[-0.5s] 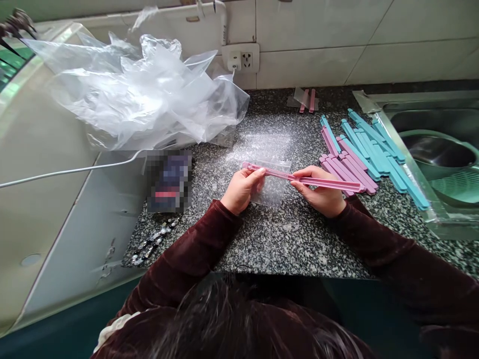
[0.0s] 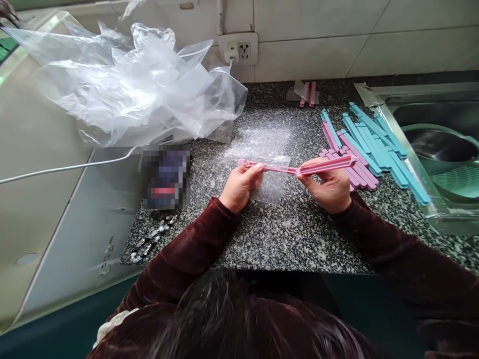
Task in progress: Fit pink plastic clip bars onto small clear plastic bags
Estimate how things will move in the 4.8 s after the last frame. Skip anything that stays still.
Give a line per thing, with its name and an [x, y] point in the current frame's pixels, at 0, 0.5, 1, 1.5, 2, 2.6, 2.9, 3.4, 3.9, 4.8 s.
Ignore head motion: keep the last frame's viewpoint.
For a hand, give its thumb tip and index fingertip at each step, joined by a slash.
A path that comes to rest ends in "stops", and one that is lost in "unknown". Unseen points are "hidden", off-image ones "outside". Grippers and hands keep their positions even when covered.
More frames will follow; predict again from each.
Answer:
pink plastic clip bar: [292, 171] [287, 171] [281, 170] [275, 168] [273, 169] stops
left hand: [264, 164]/[260, 173] [264, 165]/[260, 175] [266, 165]/[262, 178] [266, 167]/[262, 174] [267, 169]/[262, 174] [269, 170]/[265, 175] [270, 178]/[265, 176] [272, 177]/[268, 174] [273, 178]/[270, 174] [267, 163]/[259, 176]
right hand: [296, 176]/[299, 174] [296, 175]/[296, 171] [296, 175]/[294, 169] [292, 177]/[290, 170] [291, 179]/[288, 174] stops

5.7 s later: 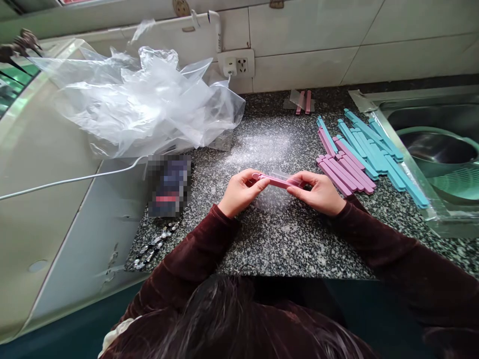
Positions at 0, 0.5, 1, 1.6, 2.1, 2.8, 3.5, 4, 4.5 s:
pink plastic clip bar: [275, 182] [275, 180] [276, 181] [278, 178] [285, 171] [275, 174] [284, 152] [304, 103] [303, 97]
small clear plastic bag: [275, 191] [275, 191] [275, 192] [277, 189] [282, 184] [272, 185] [282, 162] [293, 107] [294, 101]
left hand: [273, 180]/[266, 183] [271, 180]/[265, 183] [272, 180]/[265, 187] [271, 181]/[265, 185] [272, 188]/[264, 196] [266, 174]/[264, 174] [281, 148]/[278, 154] [291, 107]/[275, 98] [295, 108]/[292, 107]
right hand: [286, 188]/[287, 186] [286, 187]/[288, 186] [286, 187]/[288, 185] [287, 184]/[290, 184] [292, 177]/[295, 178] [282, 190]/[284, 190] [301, 162]/[305, 163] [308, 111]/[311, 117] [302, 105]/[308, 108]

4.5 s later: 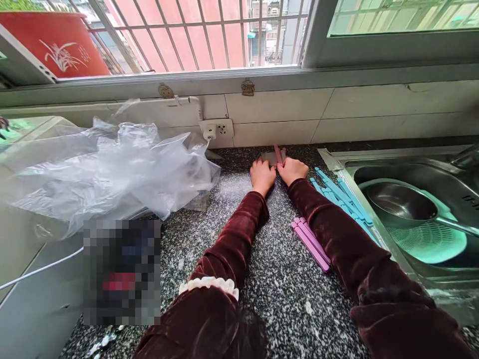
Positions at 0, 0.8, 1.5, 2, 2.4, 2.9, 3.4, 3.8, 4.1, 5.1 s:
larger crinkled clear plastic bag: hidden hidden [145, 144] [125, 132] [132, 161] [252, 246] [265, 267] [245, 256] [241, 257] [230, 326]
left hand: [272, 166]/[269, 163] [225, 193]/[229, 194] [85, 166]/[86, 163] [96, 176]/[97, 170] [102, 178]/[114, 158] [221, 232]/[223, 225] [242, 253]/[241, 258] [193, 251]/[199, 249] [170, 311]/[172, 314] [171, 316]/[180, 295]
right hand: [278, 163]/[284, 165] [231, 156]/[238, 157] [143, 134]/[159, 134] [124, 96]/[131, 100] [145, 132]/[153, 137] [281, 235]/[282, 234] [279, 240]/[278, 240] [301, 243]/[298, 239] [302, 279]/[300, 276] [249, 296]/[252, 273]

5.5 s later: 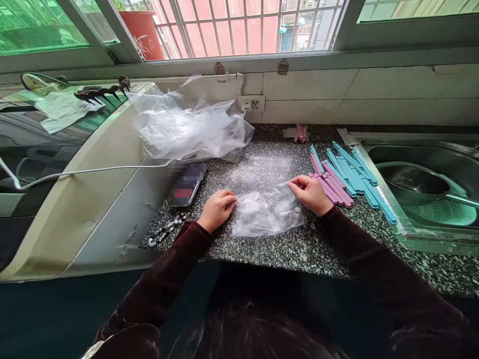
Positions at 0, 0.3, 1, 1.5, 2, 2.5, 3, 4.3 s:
larger crinkled clear plastic bag: [266, 210] [268, 208] [270, 190] [275, 229] [277, 230] [275, 226] [266, 216] [275, 203]
left hand: [234, 202]/[238, 203] [232, 196]/[235, 197] [225, 188]/[231, 186] [249, 280]/[252, 281] [228, 215]/[230, 211] [238, 183]/[238, 185] [239, 168]/[240, 169] [269, 203]/[273, 194]
right hand: [289, 183]/[288, 187] [297, 178]/[295, 181] [329, 166]/[318, 165] [333, 246]/[323, 243] [318, 203]/[312, 201] [281, 178]/[284, 179] [275, 164]/[277, 167] [291, 155]/[291, 155]

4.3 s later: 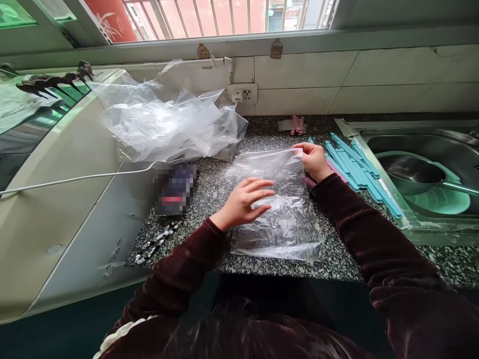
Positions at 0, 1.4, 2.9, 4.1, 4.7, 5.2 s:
larger crinkled clear plastic bag: [275, 204] [284, 196] [291, 231] [281, 238] [277, 235] [267, 222]
left hand: [271, 207]/[274, 195] [268, 207]/[270, 193] [288, 222]/[292, 203] [276, 276]/[288, 268] [254, 262]/[262, 259] [242, 243]/[247, 228]
right hand: [290, 151]/[290, 151] [305, 174]/[299, 175] [303, 211]/[307, 214] [327, 244]/[318, 240] [303, 233]/[291, 225] [292, 231]/[291, 231]

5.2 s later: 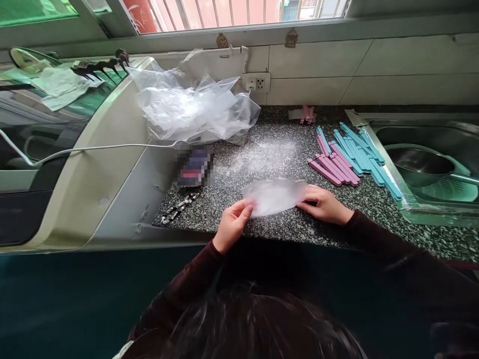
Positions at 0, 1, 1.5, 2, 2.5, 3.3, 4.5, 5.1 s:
larger crinkled clear plastic bag: [274, 197] [272, 196] [271, 194] [271, 194] [272, 192] [269, 190] [276, 175] [279, 178]
left hand: [253, 207]/[256, 199] [265, 218]/[264, 201] [268, 221]/[265, 203] [265, 219]/[259, 196] [273, 212]/[272, 201] [282, 210]/[278, 197] [269, 173]/[266, 179] [279, 149]/[276, 157]
right hand: [296, 204]/[295, 206] [300, 194]/[299, 194] [296, 208]/[297, 204] [298, 201]/[299, 205] [295, 207]/[296, 206] [296, 200]/[297, 206] [297, 171]/[292, 161] [299, 160]/[301, 167]

